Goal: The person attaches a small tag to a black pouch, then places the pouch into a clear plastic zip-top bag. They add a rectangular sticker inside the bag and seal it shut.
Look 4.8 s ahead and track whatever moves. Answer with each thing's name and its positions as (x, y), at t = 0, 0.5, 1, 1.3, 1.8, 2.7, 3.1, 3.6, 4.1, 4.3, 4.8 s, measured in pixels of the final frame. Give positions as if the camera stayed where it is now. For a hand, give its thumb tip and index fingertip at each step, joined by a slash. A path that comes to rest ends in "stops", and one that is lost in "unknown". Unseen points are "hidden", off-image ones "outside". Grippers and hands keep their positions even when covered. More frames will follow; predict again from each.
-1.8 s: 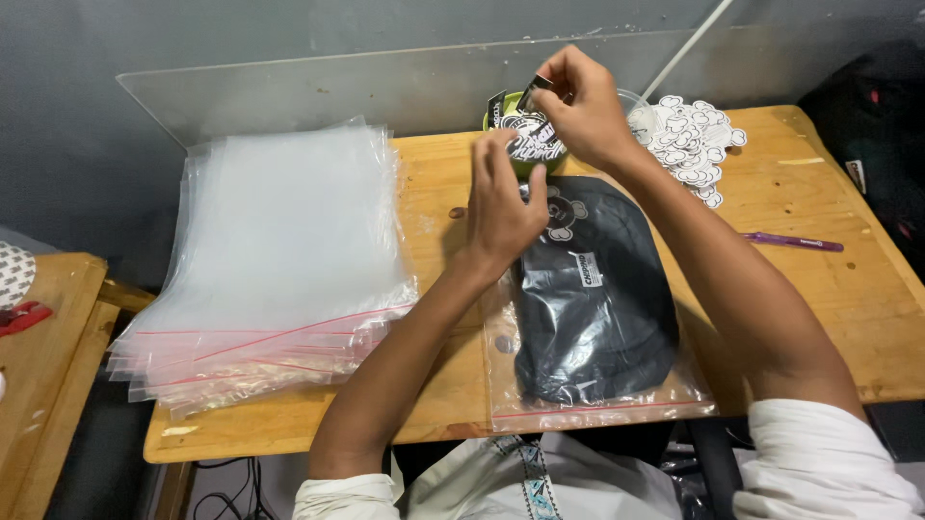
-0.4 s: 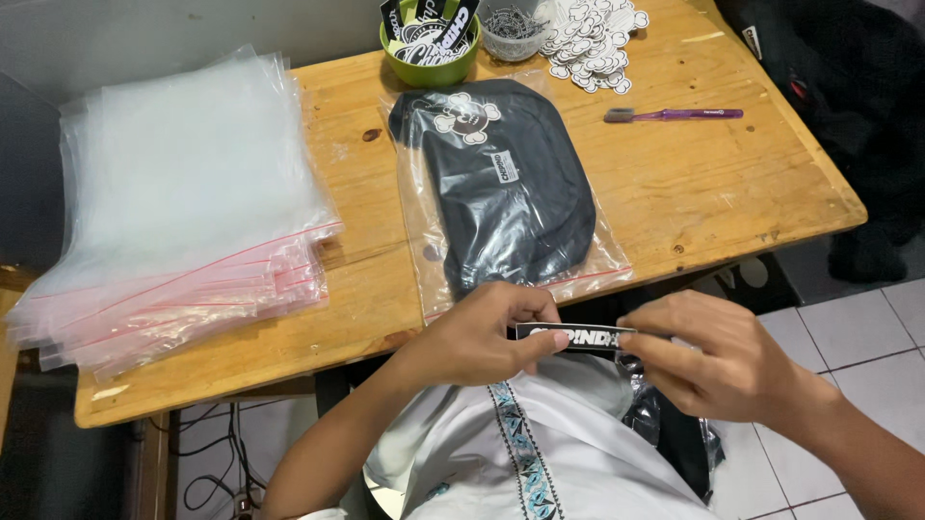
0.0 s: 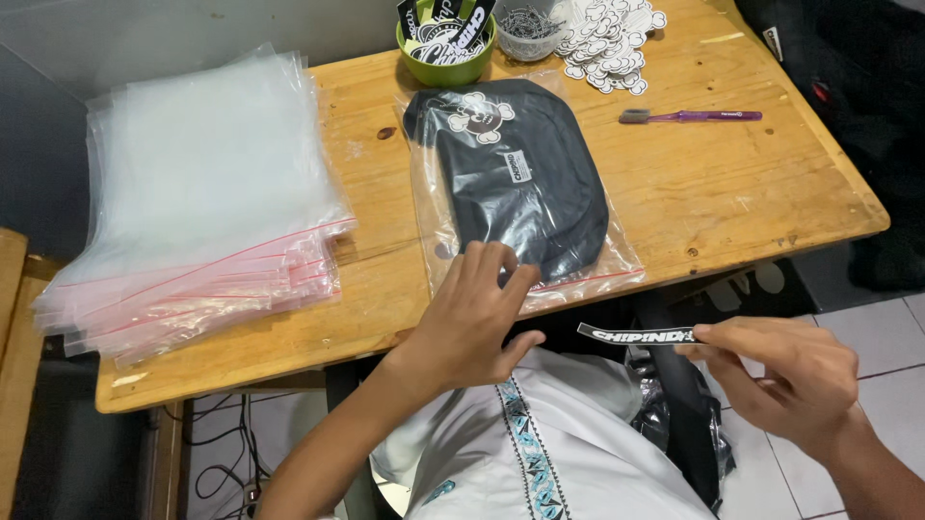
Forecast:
black rectangular sticker with white lettering: (640, 335) (524, 229) (493, 178) (500, 174) stops
left hand: (540, 333)/(528, 280) (521, 272)/(516, 279) (516, 316)/(517, 268) (497, 308)/(496, 248) (496, 299)/(497, 260) (492, 303)/(496, 267) (495, 302)/(497, 265) (496, 305)/(500, 267) (508, 299)/(543, 253) (516, 306)/(547, 257) (527, 310)/(548, 258)
right hand: (695, 344)/(707, 332) (519, 350)/(540, 252) (513, 313)/(515, 220) (606, 325)/(614, 324) (636, 261)/(641, 266) (642, 262)/(648, 268) (639, 257)/(644, 265) (631, 258)/(635, 267) (617, 263)/(626, 267) stops

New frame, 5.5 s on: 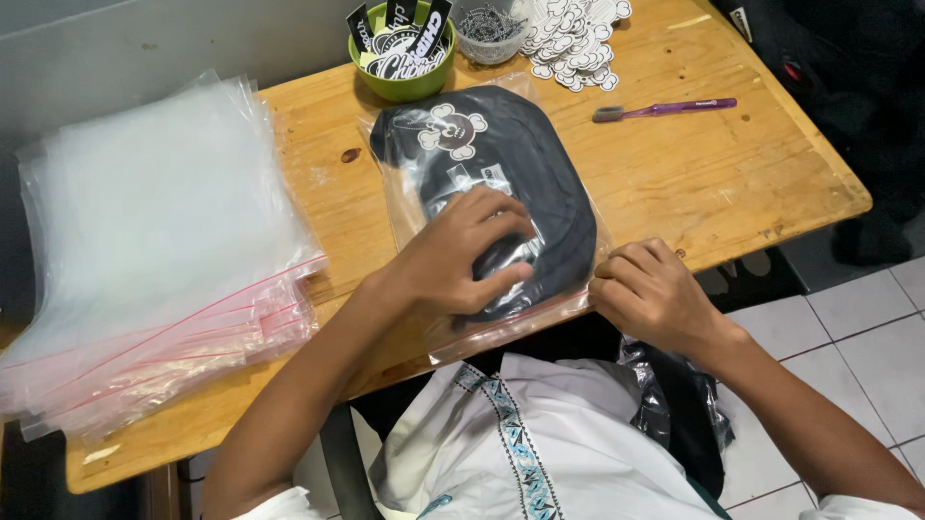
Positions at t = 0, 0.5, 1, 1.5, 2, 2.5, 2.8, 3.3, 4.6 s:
left hand: (530, 273)/(531, 238) (502, 258)/(513, 238) (504, 260)/(513, 240) stops
right hand: (584, 284)/(596, 290) (577, 285)/(583, 291) (567, 287)/(575, 292) (565, 290)/(570, 294) (558, 295)/(562, 299) (552, 294)/(554, 300) (543, 301)/(550, 303) (536, 304)/(542, 308) (512, 312)/(517, 315)

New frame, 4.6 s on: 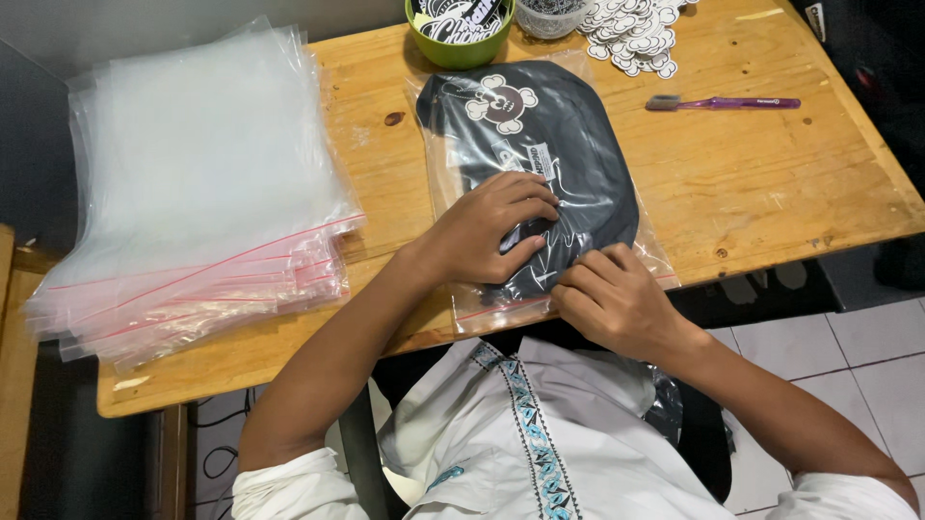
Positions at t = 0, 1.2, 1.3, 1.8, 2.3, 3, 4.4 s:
left hand: (544, 241)/(554, 222) (542, 241)/(552, 223) (541, 241)/(551, 223) (541, 242)/(551, 224) (541, 241)/(548, 222) (542, 239)/(549, 221) (531, 215)/(542, 203)
right hand: (552, 289)/(556, 293) (533, 290)/(542, 296) (533, 291)/(544, 296) (524, 292)/(535, 294) (515, 295)/(527, 296) (500, 297)/(514, 297) (493, 302)/(502, 308)

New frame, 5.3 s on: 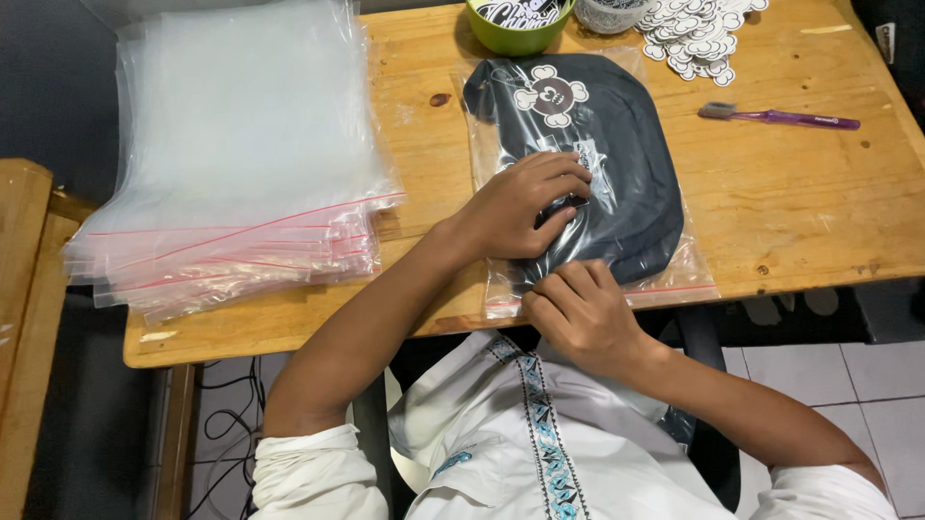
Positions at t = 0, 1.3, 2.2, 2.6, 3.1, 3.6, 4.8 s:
black pouch in clear zip-top bag: (581, 173) (619, 196) (644, 213) (564, 224) (604, 193) (628, 204) (620, 209)
black rectangular sticker with white lettering: hidden (587, 169) (615, 188) hidden hidden hidden hidden
left hand: (574, 212)/(585, 199) (592, 242)/(604, 220) (552, 227)/(543, 222) (533, 247)/(537, 226) (586, 210)/(584, 197) (616, 140)/(654, 99) (629, 145)/(666, 124)
right hand: (522, 296)/(535, 301) (722, 113)/(739, 115) (747, 146)/(711, 123) (597, 247)/(580, 190) (606, 213)/(616, 166) (577, 242)/(604, 174) (585, 235)/(619, 176)

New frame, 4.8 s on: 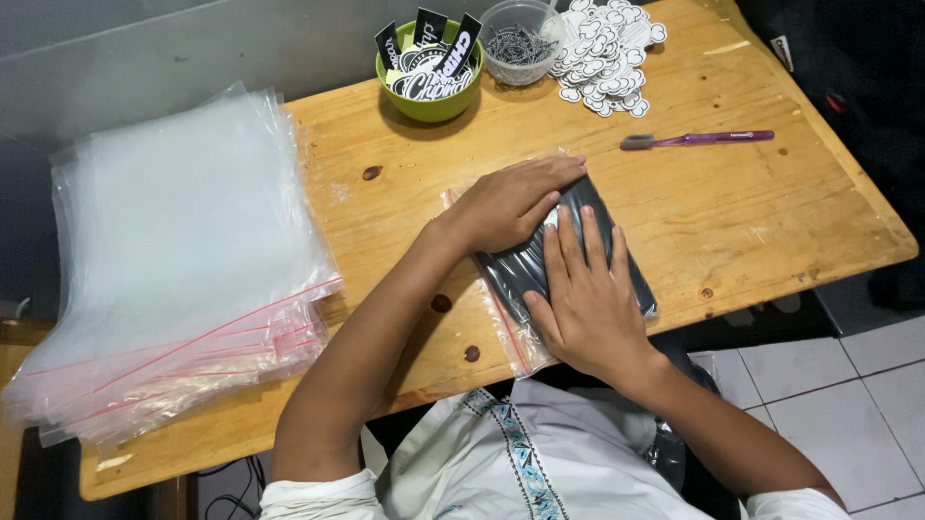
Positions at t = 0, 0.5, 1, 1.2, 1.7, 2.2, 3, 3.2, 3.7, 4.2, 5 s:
black pouch in clear zip-top bag: (556, 260) (559, 265) (549, 261) (548, 272) (539, 269) (542, 263) (545, 263) (544, 263) (545, 264) (547, 266) (651, 265)
left hand: (555, 196)/(587, 170) (558, 201)/(588, 169) (538, 321)/(540, 285) (532, 317)/(534, 286) (532, 313)/(535, 284) (537, 312)/(538, 284) (535, 313)/(538, 284) (535, 313)/(536, 282) (536, 313)/(538, 282) (535, 315)/(539, 285) (488, 231)/(494, 231)
right hand: (524, 294)/(547, 230) (533, 301)/(547, 236) (550, 224)/(550, 207) (453, 191)/(460, 168) (441, 195)/(460, 197) (437, 189)/(460, 195) (443, 200)/(470, 203) (447, 205)/(469, 209) (444, 215)/(459, 218) (450, 192)/(463, 196) (716, 195)/(730, 212)

